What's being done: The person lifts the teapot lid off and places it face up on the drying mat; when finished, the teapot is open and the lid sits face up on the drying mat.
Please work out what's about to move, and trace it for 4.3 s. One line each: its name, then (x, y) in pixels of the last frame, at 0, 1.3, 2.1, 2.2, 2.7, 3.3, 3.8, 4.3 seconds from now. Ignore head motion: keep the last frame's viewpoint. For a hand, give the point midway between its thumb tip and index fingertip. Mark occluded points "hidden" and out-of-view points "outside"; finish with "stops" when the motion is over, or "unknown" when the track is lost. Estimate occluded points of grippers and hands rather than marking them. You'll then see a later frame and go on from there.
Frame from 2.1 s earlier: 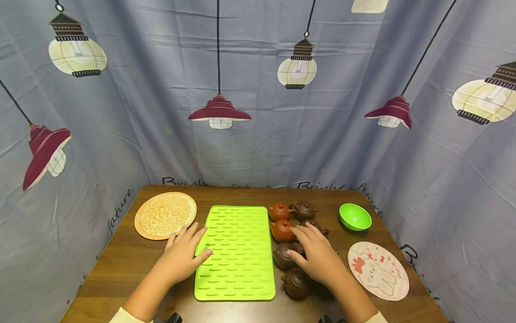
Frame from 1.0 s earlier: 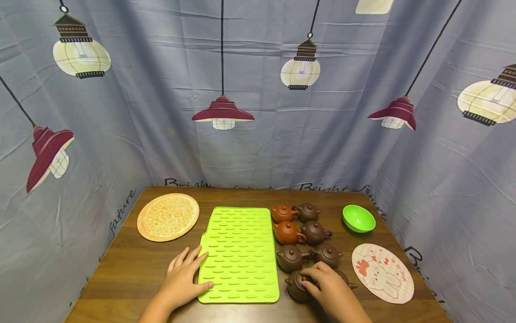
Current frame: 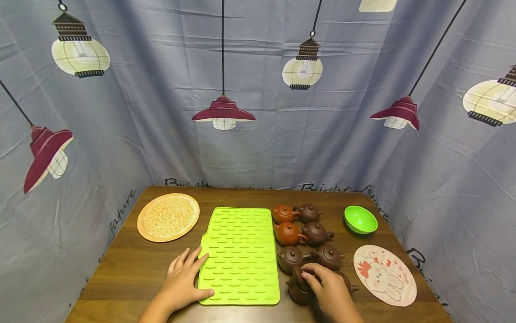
dark brown clay teapot lid: (299, 276) (254, 270) (220, 278) (220, 280) (217, 284) stops
right hand: (306, 274) (261, 270) (229, 280) (227, 281) (223, 288) (222, 291) (236, 288) (272, 281)

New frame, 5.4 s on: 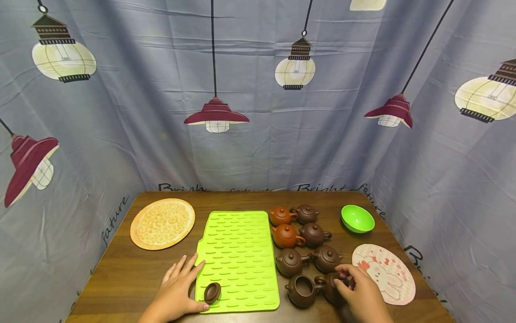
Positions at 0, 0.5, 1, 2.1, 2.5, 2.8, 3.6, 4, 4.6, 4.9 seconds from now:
dark brown clay teapot lid: (339, 282) (340, 282) (339, 283) (329, 274) (319, 270) (308, 270) (274, 273) (257, 278) (245, 285) (245, 288)
right hand: (341, 277) (347, 284) (346, 283) (342, 275) (326, 273) (312, 274) (277, 275) (261, 280) (252, 289) (252, 292)

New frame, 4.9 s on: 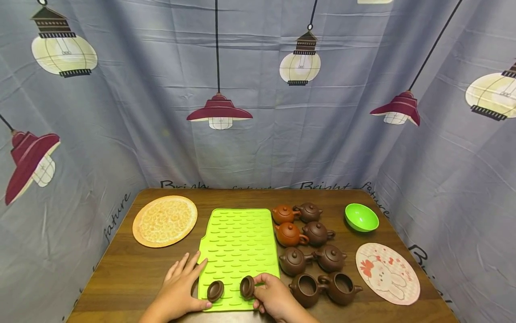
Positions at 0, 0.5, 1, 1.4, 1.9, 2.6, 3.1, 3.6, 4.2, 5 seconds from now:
dark brown clay teapot lid: (293, 257) (293, 257) (293, 257) (293, 257) (293, 257) (293, 257) (293, 256) (292, 256) (294, 252) (288, 247)
right hand: (255, 291) (257, 293) (260, 293) (266, 290) (275, 274) (296, 253) (295, 256) (299, 256) (303, 253) (295, 247)

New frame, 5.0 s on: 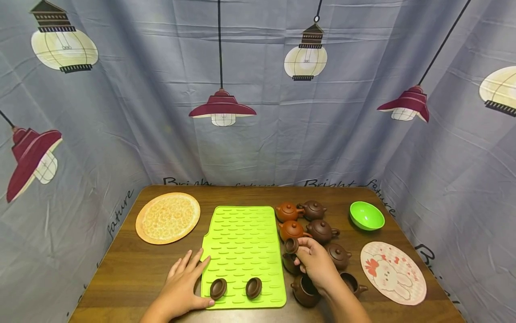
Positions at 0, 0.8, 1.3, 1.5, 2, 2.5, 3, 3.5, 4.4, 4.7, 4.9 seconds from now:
dark brown clay teapot lid: (292, 246) (263, 245) (238, 250) (231, 252) (222, 262) (222, 264) stops
right hand: (299, 246) (269, 246) (245, 250) (238, 252) (230, 262) (231, 265) (233, 268) (242, 259) (273, 246) (284, 243) (292, 241)

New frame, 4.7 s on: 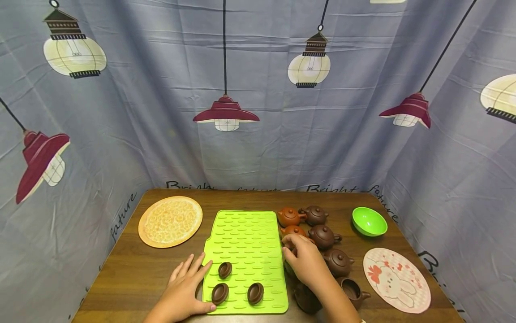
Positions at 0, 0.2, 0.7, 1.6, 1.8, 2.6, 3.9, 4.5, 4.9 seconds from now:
dark brown clay teapot lid: (339, 258) (339, 258) (339, 258) (339, 258) (339, 258) (340, 258) (321, 249) (301, 247) (289, 247)
right hand: (286, 247) (294, 245) (314, 243) (343, 255) (343, 258) (346, 259) (328, 249) (307, 246) (295, 248)

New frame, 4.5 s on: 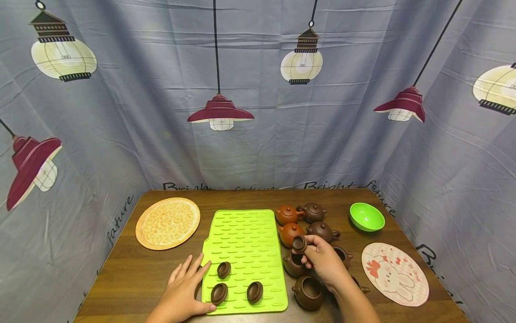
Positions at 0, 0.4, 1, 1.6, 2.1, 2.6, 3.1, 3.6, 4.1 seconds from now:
dark brown clay teapot lid: (299, 244) (287, 245) (268, 248) (255, 260) (250, 267) stops
right hand: (305, 243) (293, 245) (276, 249) (264, 261) (257, 268) (260, 271) (263, 271) (269, 258) (281, 243)

